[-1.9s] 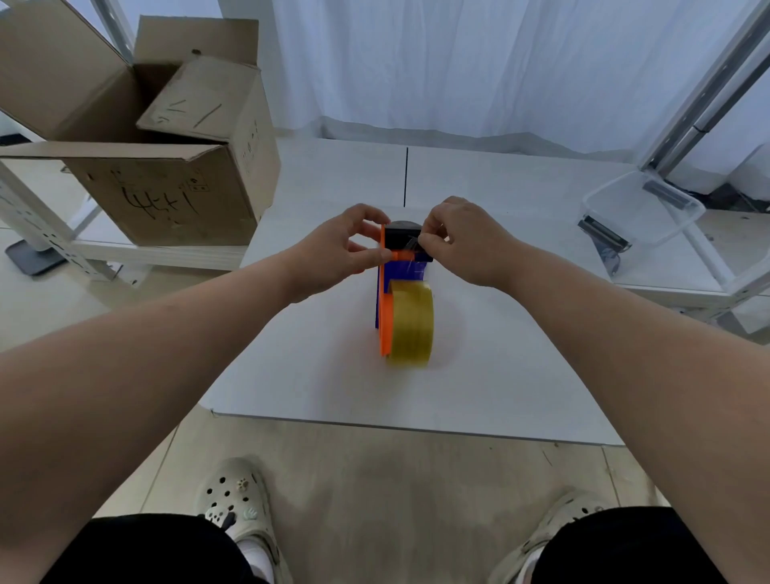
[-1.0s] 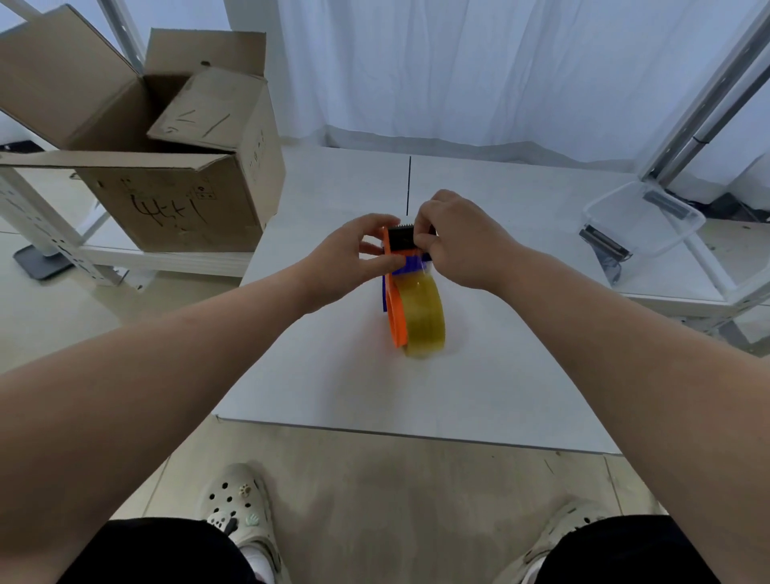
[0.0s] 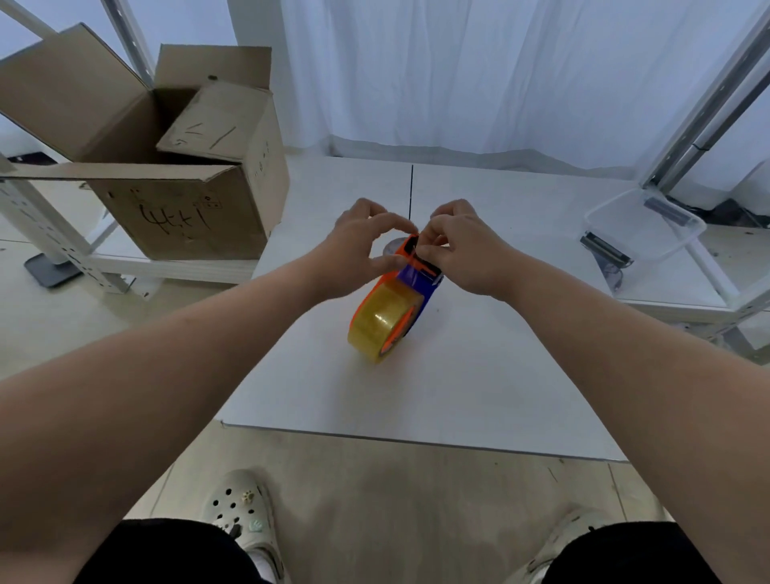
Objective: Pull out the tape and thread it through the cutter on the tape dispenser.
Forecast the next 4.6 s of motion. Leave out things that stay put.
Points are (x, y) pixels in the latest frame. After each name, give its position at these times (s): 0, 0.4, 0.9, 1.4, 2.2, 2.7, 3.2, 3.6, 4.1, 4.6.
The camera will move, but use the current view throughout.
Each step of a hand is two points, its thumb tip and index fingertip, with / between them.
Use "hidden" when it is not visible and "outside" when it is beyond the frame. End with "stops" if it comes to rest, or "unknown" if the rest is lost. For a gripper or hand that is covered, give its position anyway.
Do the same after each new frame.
orange and blue tape dispenser with yellowish tape roll: (392, 303) (387, 309) (386, 309) (387, 306) (449, 270) (438, 300) (427, 302) (424, 295) (437, 259) (433, 251)
left hand: (409, 257)/(417, 228) (405, 267)/(410, 250) (400, 263)/(399, 261) (392, 253)/(398, 257) (424, 229)/(431, 234) (424, 253)/(426, 250) (428, 238)/(421, 242) (440, 215)/(428, 221) (422, 172)/(419, 179) (406, 169)/(401, 183)
right hand: (418, 241)/(417, 248) (401, 254)/(401, 259) (398, 261)/(408, 217) (406, 339)/(397, 285) (459, 293)/(450, 242) (444, 313)/(430, 269) (432, 311)/(418, 266) (432, 252)/(419, 263) (455, 207)/(435, 215) (469, 193)/(431, 211)

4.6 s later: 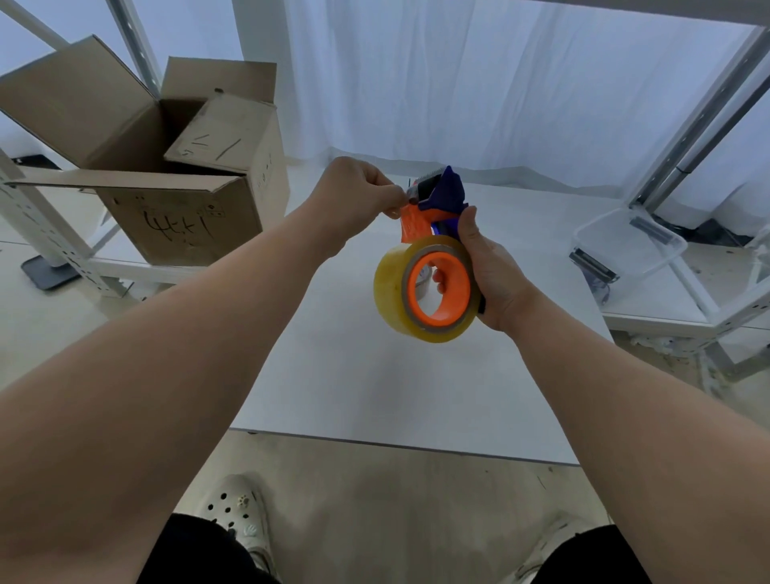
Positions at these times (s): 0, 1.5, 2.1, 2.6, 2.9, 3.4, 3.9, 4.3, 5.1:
orange and blue tape dispenser with yellowish tape roll: (430, 265) (442, 267) (440, 273) (439, 299) (440, 301) (453, 280) (449, 276) (435, 267) (455, 301)
left hand: (407, 189)/(401, 201) (406, 161)/(408, 162) (403, 163)/(402, 166) (391, 180)/(389, 180) (396, 224)/(395, 222) (383, 246)/(387, 245) (377, 242)/(372, 224) (396, 231)/(395, 215) (423, 256)/(421, 231)
right hand: (464, 212)/(428, 227) (472, 212)/(419, 239) (459, 213)/(416, 248) (437, 253)/(420, 269) (419, 295)/(422, 259) (439, 292)/(452, 242) (437, 290)/(456, 238) (427, 280)/(447, 230) (421, 288)/(417, 234)

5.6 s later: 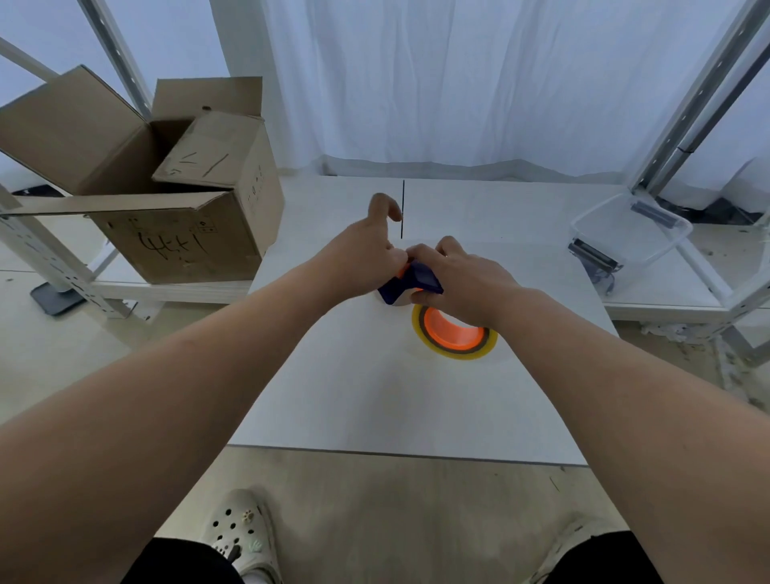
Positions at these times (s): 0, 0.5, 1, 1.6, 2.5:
orange and blue tape dispenser with yellowish tape roll: (443, 311) (441, 300) (444, 301) (474, 299) (461, 289)
left hand: (399, 249)/(400, 219) (379, 251)/(402, 244) (388, 224)/(397, 207) (421, 271)/(415, 250) (406, 286)/(402, 273)
right hand: (409, 289)/(406, 250) (413, 282)/(422, 229) (416, 274)/(422, 235) (470, 260)/(484, 258) (464, 279)/(459, 266)

